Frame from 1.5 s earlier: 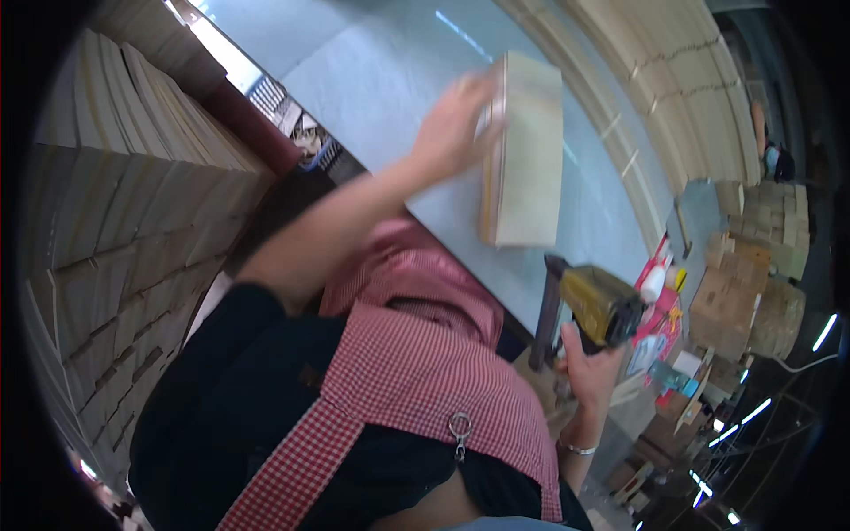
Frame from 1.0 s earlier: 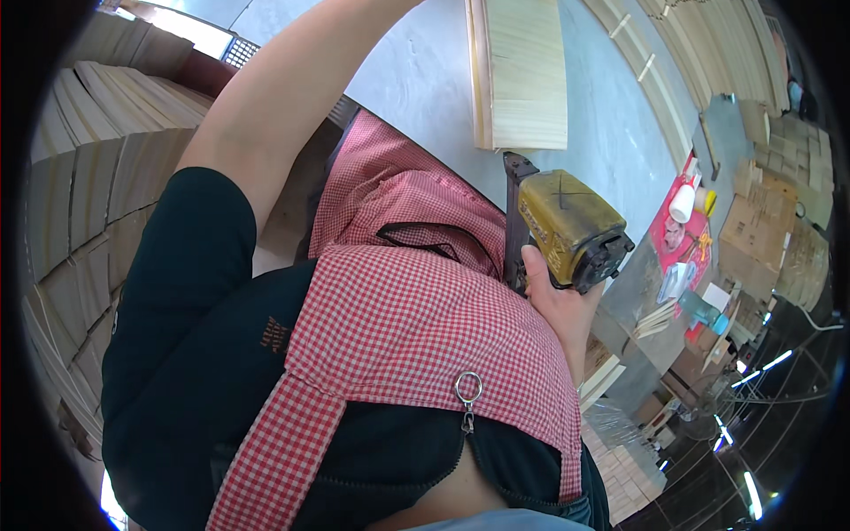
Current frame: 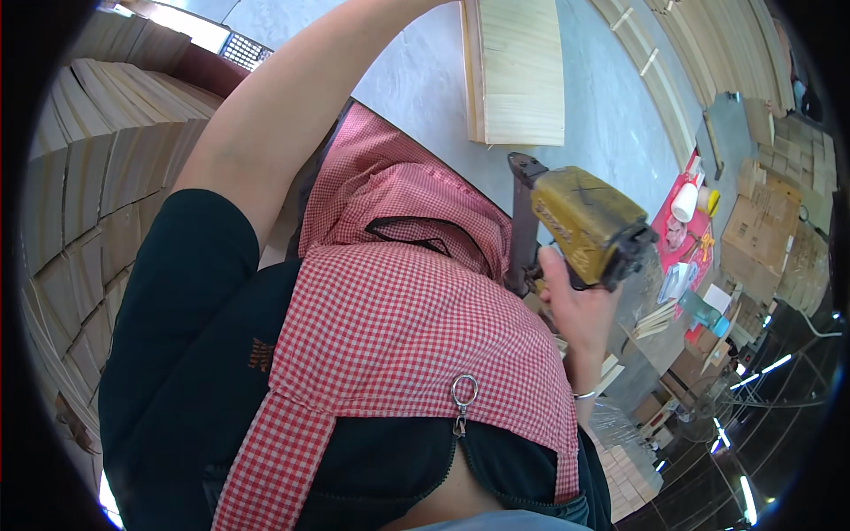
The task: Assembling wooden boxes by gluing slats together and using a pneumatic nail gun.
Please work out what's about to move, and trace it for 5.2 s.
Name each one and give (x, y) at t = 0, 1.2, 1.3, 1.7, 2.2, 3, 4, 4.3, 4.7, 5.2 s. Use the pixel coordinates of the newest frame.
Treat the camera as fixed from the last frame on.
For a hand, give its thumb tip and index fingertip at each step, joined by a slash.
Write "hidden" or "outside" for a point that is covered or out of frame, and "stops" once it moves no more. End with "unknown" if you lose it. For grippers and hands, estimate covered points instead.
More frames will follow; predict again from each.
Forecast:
finished wooden box: (514, 64) (511, 62) (519, 66) (507, 43) (491, 54) (511, 73) (529, 70) (503, 58) (511, 58) (508, 53)
yellow pneumatic nail gun: (580, 226) (617, 226) (620, 244) (636, 256) (664, 199) (660, 193) (630, 163) (620, 162) (518, 113) (515, 106)
left hand: outside outside (498, 48)/(581, 2) (530, 101)/(570, 63) (551, 110)/(553, 68) (495, 89)/(536, 19) (469, 75)/(510, 16) (438, 68)/outside (428, 95)/outside (431, 93)/outside
right hand: (546, 250)/(567, 228) (589, 246)/(601, 241) (589, 261)/(600, 256) (607, 270)/(615, 267) (637, 212)/(634, 223) (625, 207)/(625, 215) (604, 192)/(609, 198) (592, 193)/(605, 188) (511, 170)/(529, 147) (505, 163)/(528, 154)

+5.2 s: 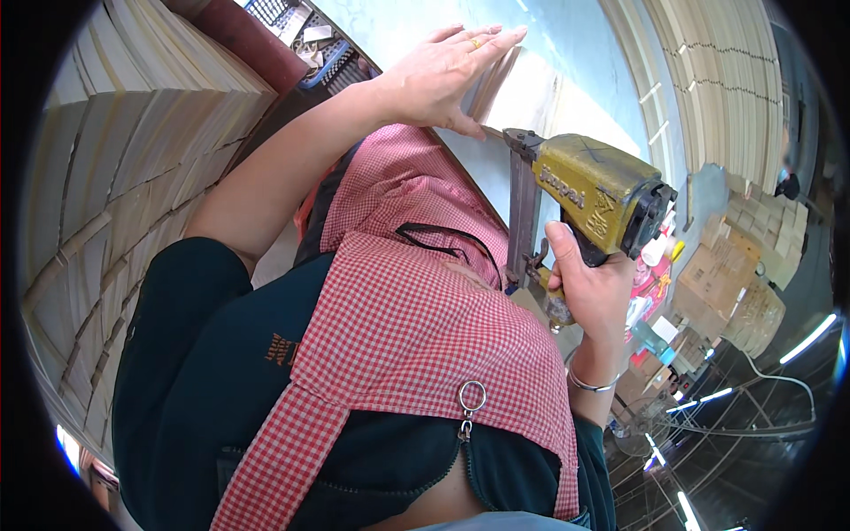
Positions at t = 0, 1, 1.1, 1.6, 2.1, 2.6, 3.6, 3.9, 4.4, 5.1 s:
finished wooden box: (560, 112) (550, 113) (557, 119) (516, 101) (511, 100) (509, 104) (509, 92) (485, 72) hidden hidden
yellow pneumatic nail gun: (591, 196) (643, 176) (669, 221) (614, 294) stops
left hand: (474, 121)/(523, 34) (472, 124)/(510, 33) (478, 123)/(500, 30) (441, 29)/(394, 56) (435, 3)/(416, 24) (429, 10)/(412, 37) (474, 54)/(434, 18) (484, 148)/(451, 111) (158, 244)/(88, 202) unknown
right hand: (553, 224)/(566, 215) (611, 197)/(617, 196) (640, 231)/(644, 230) (596, 307)/(611, 307) (627, 174)/(615, 175) (604, 90)/(592, 110) (562, 152)/(558, 171) (530, 139)/(536, 152) (477, 151)/(457, 113) (351, 128)/(335, 72)

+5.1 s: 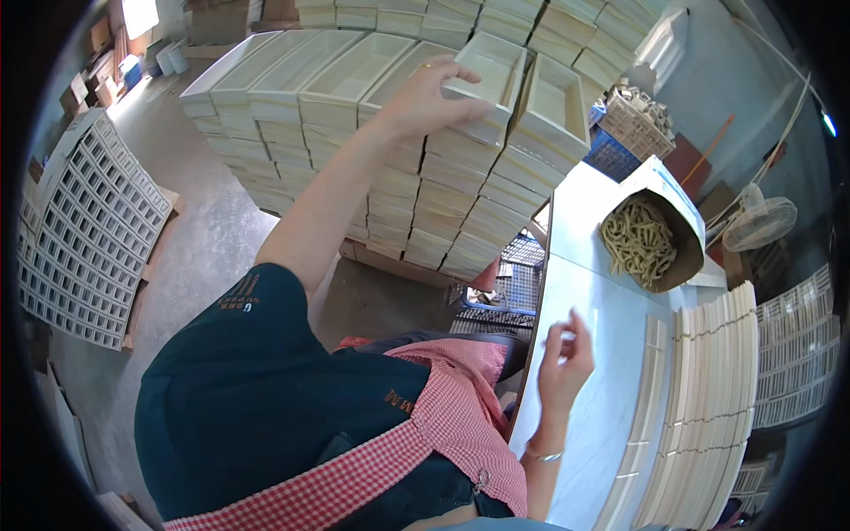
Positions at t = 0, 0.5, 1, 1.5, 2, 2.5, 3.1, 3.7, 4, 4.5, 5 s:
notched wooden strip that folds into a frame: (640, 418) (640, 418) (640, 418) (640, 418) (642, 442) (624, 447) (635, 472) (584, 421) (586, 422) (593, 419) (606, 411)
left hand: (466, 102)/(466, 80) (476, 131)/(469, 106) (447, 107)/(433, 59) (583, 344)/(599, 330) (618, 365)/(643, 362) (638, 332)/(653, 341) (604, 363)/(603, 353) (585, 372)/(598, 364) (588, 380)/(596, 367) (553, 384)/(605, 370) (553, 387)/(604, 376)
right hand: (552, 329)/(569, 308) (572, 165)/(577, 137) (567, 181)/(593, 155) (595, 513)/(606, 509) (562, 526)/(581, 521) outside (568, 516)/(577, 512) (558, 441)/(570, 443) (559, 434)/(567, 441) (561, 434)/(570, 434) (561, 399)/(571, 377)

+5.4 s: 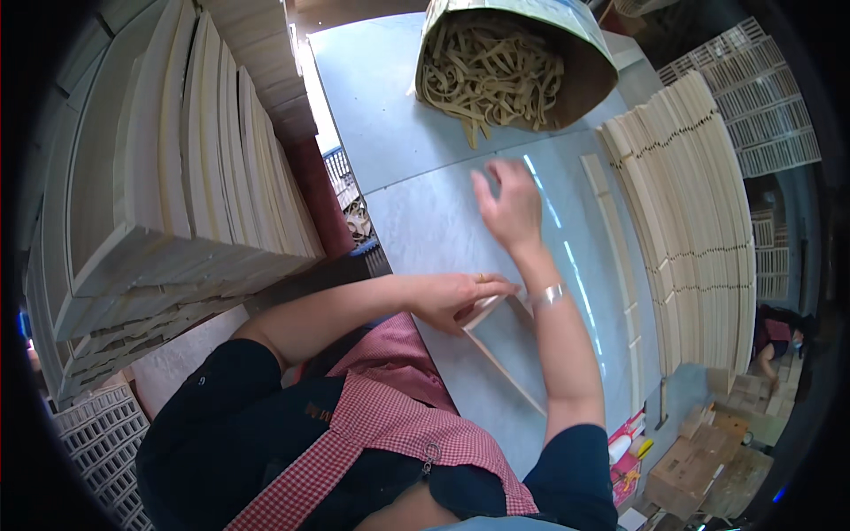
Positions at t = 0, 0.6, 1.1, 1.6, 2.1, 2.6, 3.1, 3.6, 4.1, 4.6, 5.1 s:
notched wooden strip that folds into a frame: (511, 345) (519, 348) (514, 333) (516, 340) (526, 345) (516, 331) (521, 341) (521, 341) (517, 346) (504, 326) (536, 360)
tan rubber band: hidden (557, 137) (511, 267) (500, 283) (481, 317) (511, 380) (501, 363) (501, 363) (505, 373) hidden hidden
left hand: (453, 331)/(510, 293) (459, 330)/(519, 290) (452, 328)/(506, 271) (456, 331)/(507, 275) (459, 320)/(504, 275) (446, 317)/(494, 269) (454, 314)/(484, 281) (457, 295)/(463, 294) (463, 319)/(469, 298) (451, 309)/(457, 293) (508, 273)/(503, 282)
right hand: (478, 185)/(485, 173) (565, 138)/(571, 148) (543, 269)/(548, 278) (509, 281)/(516, 287) (429, 355)/(444, 356) (565, 425)/(588, 408) (552, 400)/(569, 380) (554, 398)/(572, 381) (546, 411)/(555, 396) (543, 402)/(550, 391) (577, 404)/(563, 410)

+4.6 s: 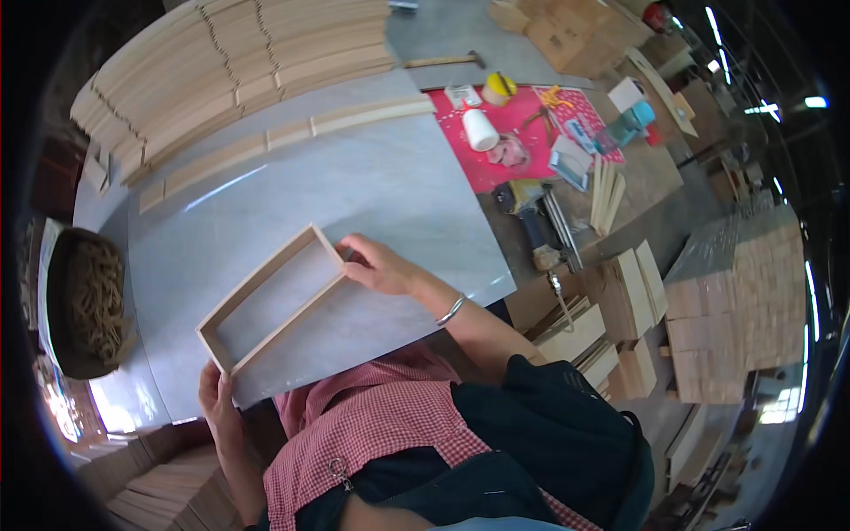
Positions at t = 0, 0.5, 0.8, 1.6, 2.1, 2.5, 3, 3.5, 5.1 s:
notched wooden strip that folds into a frame: (272, 300) (296, 275) (295, 266) stops
white glue bottle with red nozzle: (479, 129) (479, 129) (479, 129) (494, 110) (344, 268) (294, 311) (280, 300) (257, 271) (419, 213)
left hand: (226, 376)/(224, 361) (197, 321)/(210, 321) (199, 346)/(200, 342) (216, 364)/(221, 358) (240, 355)/(240, 353) (247, 355)/(247, 356) (252, 356)/(250, 358) (251, 358)/(250, 358) (245, 358)/(243, 360)
right hand: (345, 268)/(339, 253) (359, 218)/(372, 232) (425, 138)/(442, 130) (486, 118)/(505, 116) (357, 265)/(365, 226) (304, 321)/(299, 273) (286, 311)/(284, 265) (259, 282)/(264, 240) (422, 210)/(445, 184)

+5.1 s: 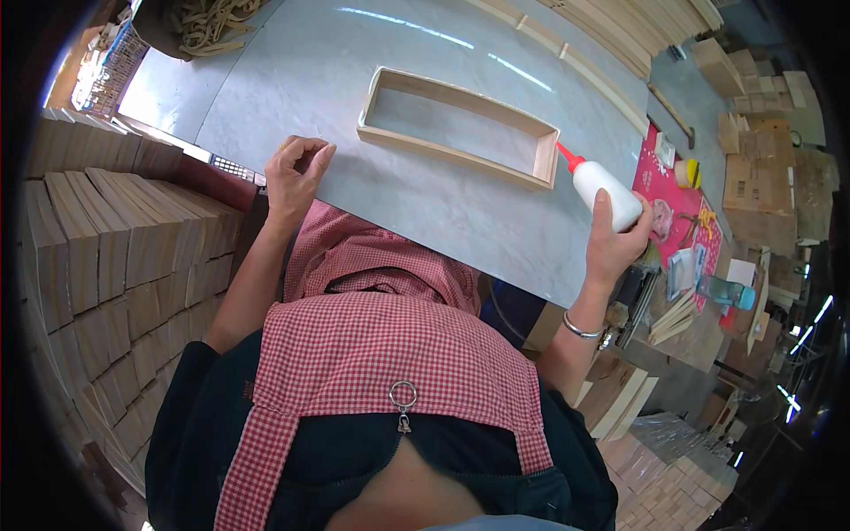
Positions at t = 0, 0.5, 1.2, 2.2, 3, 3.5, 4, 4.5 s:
white glue bottle with red nozzle: (604, 194) (575, 220) (480, 170) (598, 242) (469, 214) (500, 258) (336, 229) (371, 226)
pink rag: (660, 220) (660, 220) (660, 220) (660, 220) (654, 217) (603, 243) (386, 207) (553, 242)
left hand: (332, 151)/(326, 151) (332, 149)/(327, 149) (338, 157)/(333, 154) (333, 158)/(330, 152) (487, 257)/(482, 217) (488, 299)/(497, 253) (364, 275)/(356, 209) (393, 265)/(383, 206)
right hand: (604, 194)/(629, 195) (572, 221)/(596, 212) (474, 174)/(511, 158) (602, 242)/(624, 241) (649, 200)/(656, 199) (591, 239)/(606, 233) (376, 222)/(370, 193) (558, 243)/(562, 222)

